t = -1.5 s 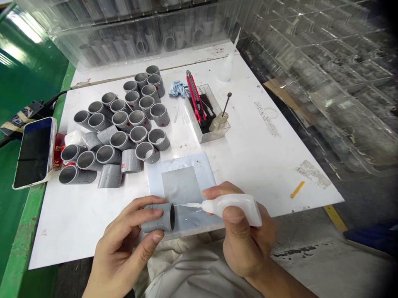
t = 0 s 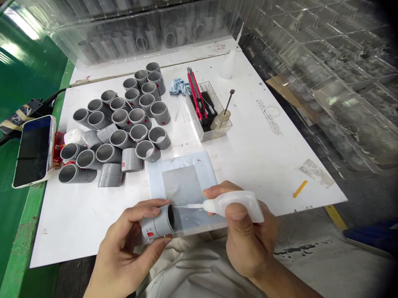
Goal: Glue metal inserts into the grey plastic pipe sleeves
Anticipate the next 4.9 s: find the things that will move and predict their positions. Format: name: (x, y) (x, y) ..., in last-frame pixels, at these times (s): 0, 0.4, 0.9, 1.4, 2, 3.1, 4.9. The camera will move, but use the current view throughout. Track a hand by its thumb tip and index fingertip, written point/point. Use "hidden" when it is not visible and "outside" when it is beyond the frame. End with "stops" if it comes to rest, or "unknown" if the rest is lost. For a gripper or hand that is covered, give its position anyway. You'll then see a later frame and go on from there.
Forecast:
grey plastic pipe sleeve: (158, 224) (157, 223) (154, 215) (156, 220) (158, 222) (157, 222) hidden
white glue bottle with long nozzle: (235, 205) (237, 209) (246, 207) (238, 206) (239, 202) (234, 203) (235, 103)
left hand: (163, 230)/(158, 216) (161, 229)/(156, 213) (159, 230)/(153, 239) (158, 230)/(155, 246) (159, 233)/(155, 240) (156, 232)/(151, 234) unknown
right hand: (227, 206)/(212, 199) (231, 207)/(211, 204) (253, 205)/(221, 205) (230, 204)/(209, 203) (237, 199)/(213, 197) (228, 201)/(211, 197) (374, 140)/(377, 132)

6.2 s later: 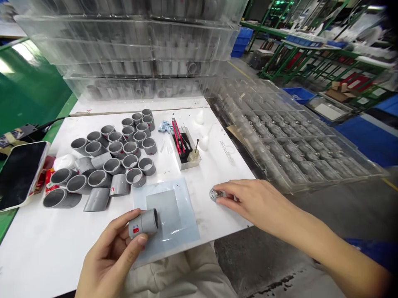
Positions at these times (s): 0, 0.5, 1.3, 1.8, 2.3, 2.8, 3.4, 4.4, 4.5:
grey plastic pipe sleeve: (144, 223) (145, 222) (151, 230) (152, 230) (151, 230) (151, 231) (151, 232) stops
round metal insert: (215, 195) (215, 195) (214, 189) (178, 224) (172, 228) (170, 228) (169, 229) stops
left hand: (145, 227)/(136, 212) (149, 228)/(139, 210) (153, 235)/(147, 218) (153, 237)/(148, 221) (153, 237)/(146, 218) (152, 238)/(146, 219) stops
right hand: (218, 197)/(213, 191) (220, 196)/(216, 192) (218, 190)/(219, 188) (181, 232)/(179, 221) (176, 233)/(171, 221) (176, 234)/(170, 221) (175, 233)/(167, 221) stops

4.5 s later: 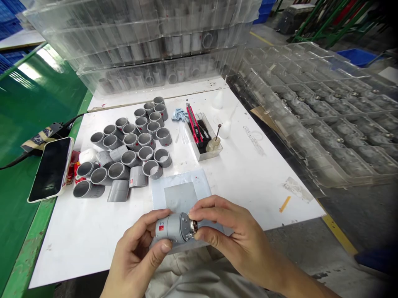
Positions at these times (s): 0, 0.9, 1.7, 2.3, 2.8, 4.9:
grey plastic pipe sleeve: (170, 228) (167, 225) (179, 212) (173, 208) (171, 206) (181, 223)
round metal insert: (188, 227) (182, 221) (178, 212) (173, 209) (172, 207) hidden
left hand: (171, 234)/(166, 213) (166, 228)/(166, 210) (178, 220)/(175, 201) (174, 217)/(167, 198) (174, 217)/(166, 196) (179, 226)/(180, 215)
right hand: (195, 232)/(186, 220) (185, 222)/(181, 215) (191, 221)/(179, 214) (220, 128)/(219, 130) unknown

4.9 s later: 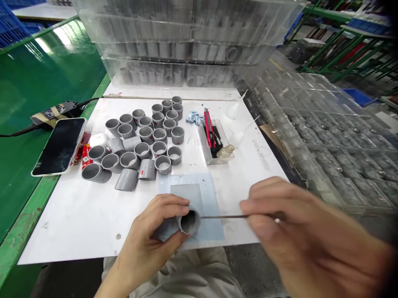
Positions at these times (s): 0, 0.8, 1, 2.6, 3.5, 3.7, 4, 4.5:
grey plastic pipe sleeve: (188, 221) (188, 218) (178, 216) hidden hidden hidden hidden hidden
white glue bottle with long nozzle: (237, 138) (237, 138) (237, 138) (286, 181) (244, 252) (246, 248) (252, 236) (249, 241)
thin metal applicator rod: hidden (222, 215) (281, 142) (234, 143) stops
grey plastic pipe sleeve: (127, 180) (127, 180) (127, 180) (127, 180) (157, 226) (161, 223) (159, 218) (164, 217)
left hand: (184, 224)/(191, 213) (182, 223)/(190, 210) (177, 223)/(181, 198) (112, 204)/(91, 185) (150, 215)/(159, 211) (152, 209)/(160, 211) (155, 218)/(151, 203) (165, 223)/(161, 201)

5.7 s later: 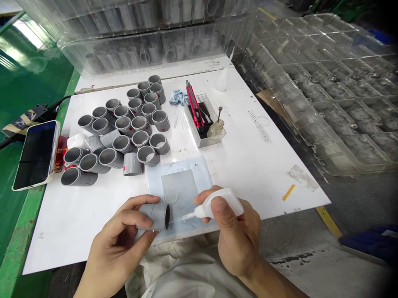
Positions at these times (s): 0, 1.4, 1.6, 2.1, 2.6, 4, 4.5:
white glue bottle with long nozzle: (221, 204) (232, 205) (230, 212) (257, 216) hidden (225, 200) (227, 196)
grey plastic pipe sleeve: (154, 217) (151, 214) (150, 214) (153, 221) (158, 222) stops
left hand: (152, 224)/(146, 230) (152, 222)/(143, 198) (151, 221)/(143, 201) (158, 227)/(150, 209) (159, 230)/(157, 217) (157, 229)/(158, 217) (156, 230)/(157, 218)
right hand: (214, 198)/(198, 208) (238, 209)/(225, 192) (218, 215)/(239, 173) (227, 209)/(227, 200) unknown

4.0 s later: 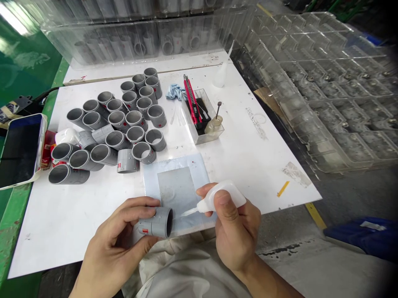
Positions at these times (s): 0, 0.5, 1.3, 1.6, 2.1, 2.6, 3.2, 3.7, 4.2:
left hand: (153, 227)/(154, 215) (152, 228)/(153, 217) (151, 224)/(152, 211) (150, 226)/(153, 213) (150, 224)/(154, 214) (150, 225)/(153, 213) (153, 226)/(141, 195) (153, 228)/(148, 210) (152, 228)/(148, 207)
right hand: (218, 193)/(199, 198) (224, 186)/(201, 193) (224, 197)/(200, 199) (218, 193)/(196, 201) (216, 191)/(196, 196) (220, 189)/(199, 194) (236, 186)/(208, 193) (223, 191)/(201, 197) (224, 187)/(202, 193)

